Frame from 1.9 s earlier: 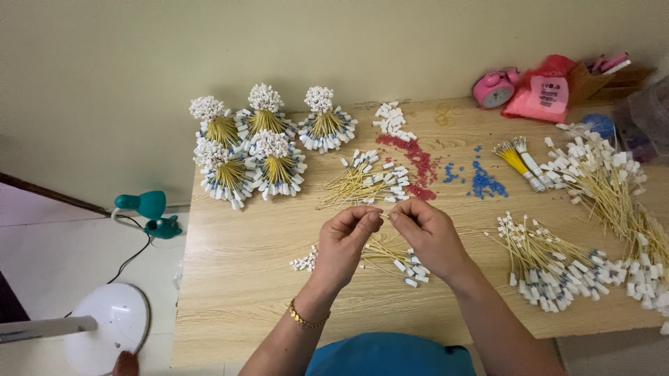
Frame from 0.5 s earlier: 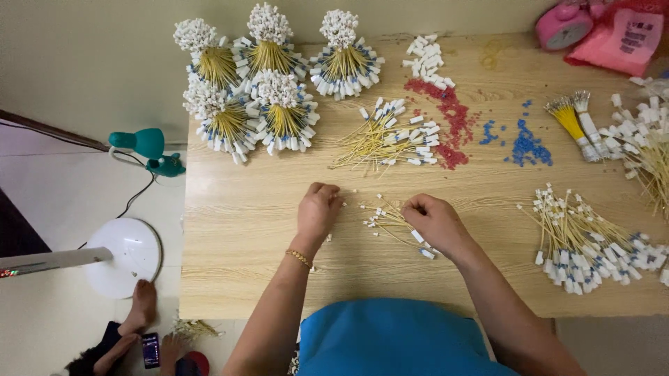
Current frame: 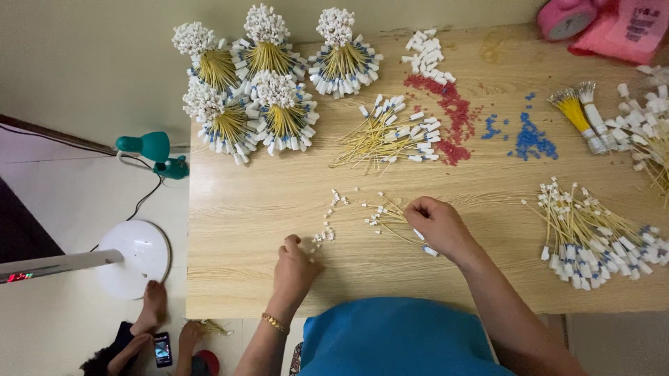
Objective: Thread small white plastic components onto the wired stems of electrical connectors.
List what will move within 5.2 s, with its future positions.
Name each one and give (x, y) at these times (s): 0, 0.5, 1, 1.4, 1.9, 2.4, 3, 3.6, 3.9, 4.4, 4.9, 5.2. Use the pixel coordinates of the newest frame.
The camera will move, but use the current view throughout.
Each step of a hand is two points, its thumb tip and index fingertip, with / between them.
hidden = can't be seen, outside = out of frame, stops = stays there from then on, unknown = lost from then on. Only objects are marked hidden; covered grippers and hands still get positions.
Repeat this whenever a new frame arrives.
yellow-wired white connector: (413, 228) (415, 230) (416, 202) (416, 206) (418, 215) (421, 221) (418, 220) (411, 215) (404, 209) hidden hidden hidden
small white plastic component: hidden hidden hidden (400, 199) (400, 212) (400, 213) (400, 215) (400, 212) (396, 210) hidden hidden hidden
left hand: (322, 270)/(297, 238) (347, 199)/(335, 178) (367, 190)/(365, 189) (390, 202)/(393, 193) (389, 215)/(396, 206) (389, 216)/(397, 207) (390, 216)/(398, 209) (392, 214)/(398, 209) (391, 211)/(396, 208) (368, 217)/(370, 210) (370, 197)/(372, 189) (386, 193)/(389, 183)
right hand: (406, 213)/(407, 217) (414, 216)/(417, 222) (418, 202)/(417, 207) (416, 205)/(416, 213) (418, 217)/(418, 220) (414, 227)/(418, 226) (413, 225)/(418, 226) (408, 218)/(411, 219) (402, 211)/(404, 212) (409, 131)/(410, 126) (420, 138)/(424, 132) (417, 138)/(419, 122)

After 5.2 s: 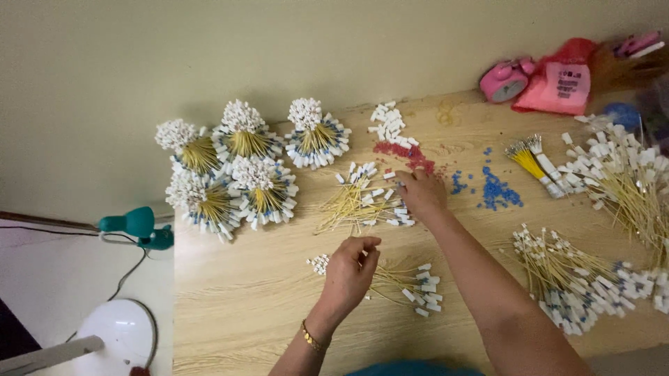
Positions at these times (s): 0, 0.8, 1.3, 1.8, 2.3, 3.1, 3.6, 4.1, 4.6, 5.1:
yellow-wired white connector: (385, 180) (406, 241) (421, 265) (409, 272) (409, 272) (407, 290) (407, 286) (404, 267) (410, 282) (409, 281)
left hand: (376, 251)/(377, 241) (407, 250)/(405, 238) (395, 268)/(398, 269) (386, 273)/(395, 267) (387, 273)/(393, 270) (325, 263)/(325, 258) (332, 252)/(330, 251) (374, 262)/(381, 255) (381, 275)/(394, 268) (385, 278)/(395, 270)
right hand: (399, 188)/(399, 173) (416, 249)/(415, 237) (442, 268)/(443, 253) (417, 279)/(419, 275) (413, 278)/(412, 274) (403, 281)/(406, 282) (401, 273)/(403, 277) (401, 271)/(404, 274) (408, 288)/(412, 287) (407, 289)/(410, 291)

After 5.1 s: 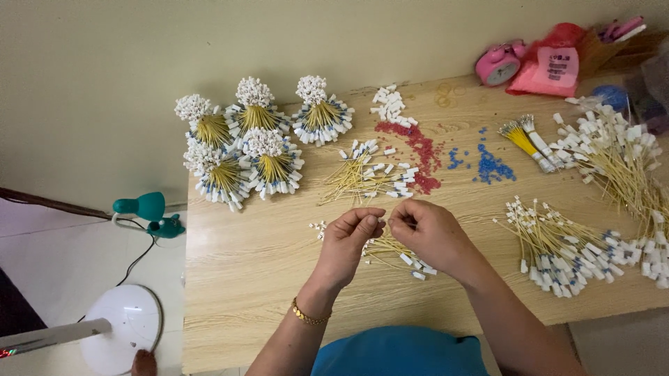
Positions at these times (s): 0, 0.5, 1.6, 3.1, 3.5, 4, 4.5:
yellow-wired white connector: (394, 220) (388, 224) (382, 222) (378, 226) hidden hidden hidden
yellow-wired white connector: hidden hidden hidden hidden hidden (376, 175) (411, 203)
left hand: (373, 219)/(383, 213) (372, 222)/(380, 217) (369, 222)/(372, 218) (369, 230)/(373, 228) (371, 235)/(371, 230) (362, 200)/(357, 183) (393, 209)/(392, 206)
right hand: (392, 224)/(395, 228) (384, 230)/(388, 231) (380, 224)/(381, 229) (376, 228)/(380, 233) (389, 153)/(392, 155) (393, 158)/(396, 155) (439, 201)/(431, 200)

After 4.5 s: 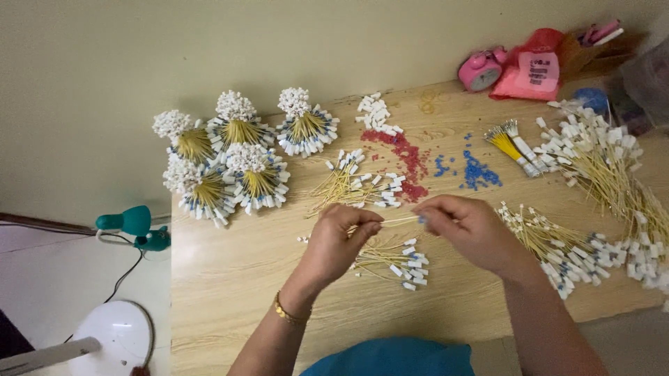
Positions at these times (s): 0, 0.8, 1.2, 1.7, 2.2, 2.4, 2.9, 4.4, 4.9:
yellow-wired white connector: (397, 220) (383, 242) (391, 237) (386, 235) (388, 239) (383, 238) (383, 240) (400, 250) (400, 250)
left hand: (379, 227)/(378, 224) (367, 239)/(366, 223) (364, 236)/(364, 220) (364, 234)/(361, 218) (368, 238)/(371, 233) (367, 240)/(372, 232) (364, 240)/(364, 225) (312, 237)/(311, 232) (324, 247)/(319, 243)
right hand: (425, 217)/(417, 216) (380, 251)/(379, 243) (390, 242)/(390, 240) (386, 240)/(386, 238) (384, 245)/(384, 235) (378, 243)/(379, 237) (380, 243)/(381, 241) (396, 248)/(400, 250) (393, 249)/(396, 252)

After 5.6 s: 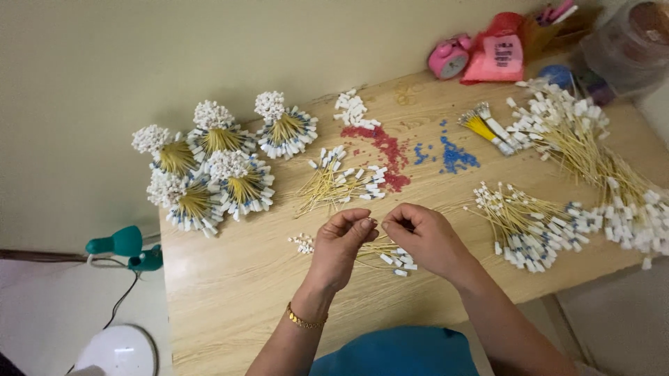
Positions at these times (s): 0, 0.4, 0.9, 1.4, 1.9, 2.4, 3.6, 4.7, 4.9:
yellow-wired white connector: (391, 223) (377, 223) (369, 237) (365, 243) (362, 246) (359, 242) (358, 245) hidden hidden
small white plastic component: (373, 220) (364, 218) (356, 232) (355, 242) (352, 243) (350, 238) hidden hidden hidden
left hand: (364, 222)/(367, 215) (355, 222)/(363, 213) (347, 230)/(356, 226) (346, 242)/(354, 238) (343, 242)/(349, 239) (342, 238)/(350, 234) (344, 247)/(349, 243) (307, 226)/(309, 216) (306, 192)/(302, 173)
right hand: (387, 225)/(387, 229) (377, 226)/(378, 231) (366, 240)/(369, 244) (360, 250)/(368, 253) (362, 248)/(365, 250) (357, 245)/(359, 246) (355, 249)/(359, 252) (362, 168)/(361, 160) (359, 175)/(359, 167)

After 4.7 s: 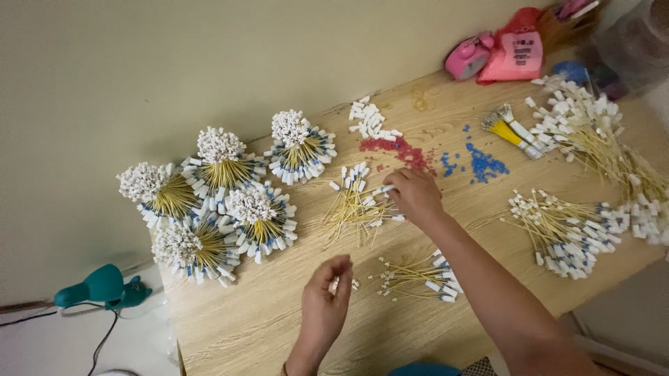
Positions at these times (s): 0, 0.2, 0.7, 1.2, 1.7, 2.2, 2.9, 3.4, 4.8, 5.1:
yellow-wired white connector: (374, 195) (385, 219) (438, 273) (417, 295) (410, 288) (415, 291) (413, 286) (410, 284) (408, 278) (409, 287)
left hand: (349, 274)/(348, 261) (366, 252)/(359, 231) (389, 287)/(393, 289) (400, 297)/(403, 291) (387, 285)/(392, 279) (389, 285)/(395, 284) (392, 284)/(398, 285) (388, 281)/(398, 285) (345, 278)/(345, 274) (382, 290)/(387, 283)
right hand: (389, 194)/(387, 185) (408, 214)/(409, 207) (475, 264)/(484, 266) (418, 307)/(421, 297) (419, 303)/(419, 299) (419, 304)/(421, 301) (420, 291)/(417, 290) (415, 286)/(413, 287) (405, 282)/(406, 283) (409, 292)/(409, 295)

